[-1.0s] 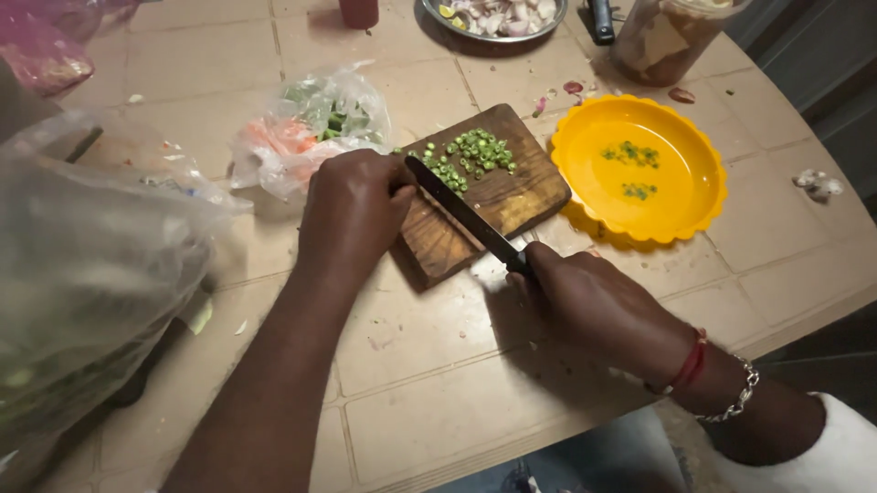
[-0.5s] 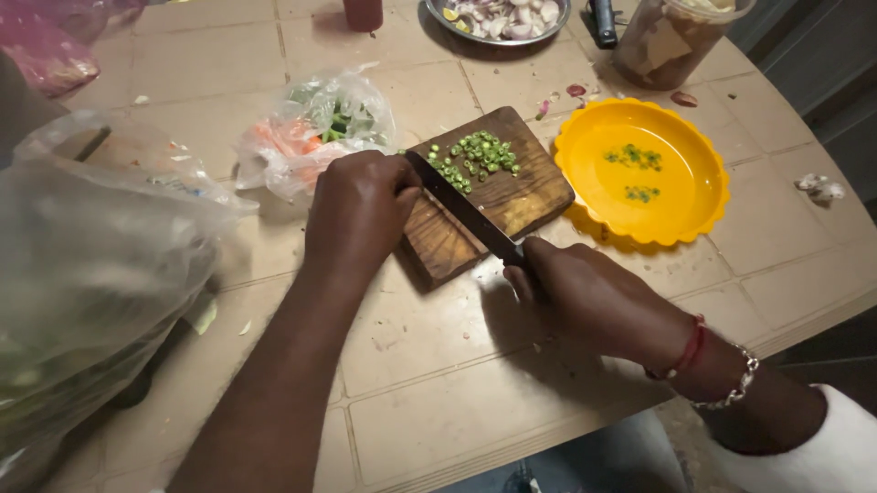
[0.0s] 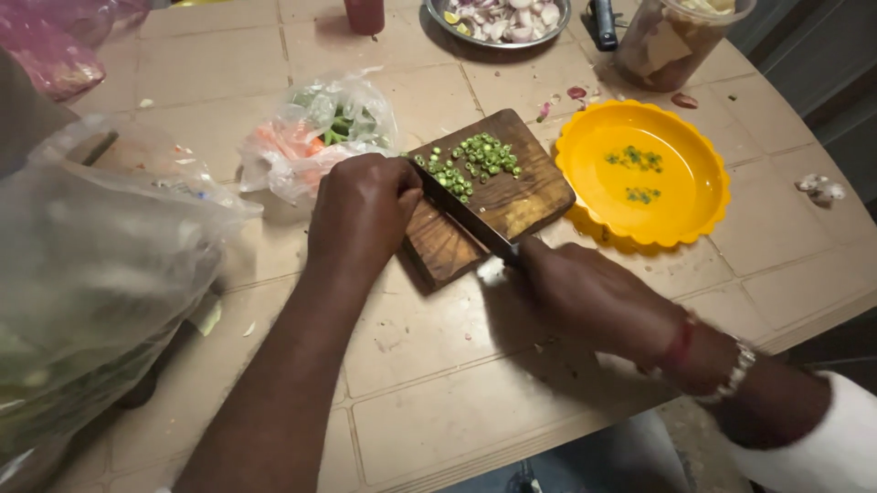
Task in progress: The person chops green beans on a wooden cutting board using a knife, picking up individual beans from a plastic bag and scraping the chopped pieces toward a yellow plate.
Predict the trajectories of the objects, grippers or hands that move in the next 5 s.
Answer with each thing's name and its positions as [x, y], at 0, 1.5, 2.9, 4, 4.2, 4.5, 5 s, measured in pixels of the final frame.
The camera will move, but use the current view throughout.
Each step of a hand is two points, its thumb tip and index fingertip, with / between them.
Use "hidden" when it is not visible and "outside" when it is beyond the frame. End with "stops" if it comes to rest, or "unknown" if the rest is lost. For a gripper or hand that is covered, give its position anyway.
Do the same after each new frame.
black-handled knife: [476, 225] [481, 230] [477, 223] [497, 234] [498, 231] [483, 234] [470, 224]
right hand: [524, 284]/[532, 277] [532, 302]/[543, 285] [516, 286]/[528, 274] [545, 306]/[553, 285] [533, 296]/[551, 289] [523, 295]/[540, 290] [519, 286]/[526, 273]

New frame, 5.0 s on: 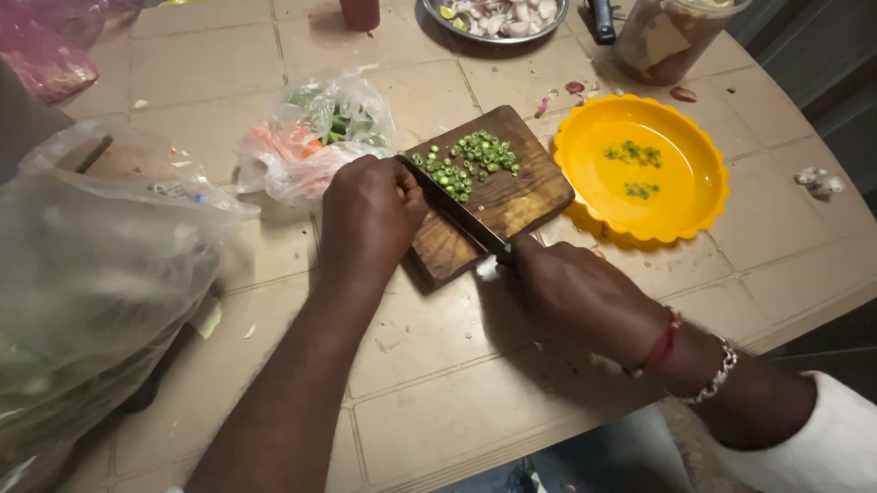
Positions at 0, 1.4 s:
black-handled knife: [467, 222] [511, 236]
left hand: [413, 194]/[403, 186] [445, 224]/[470, 194]
right hand: [517, 284]/[524, 270] [541, 286]/[562, 268]

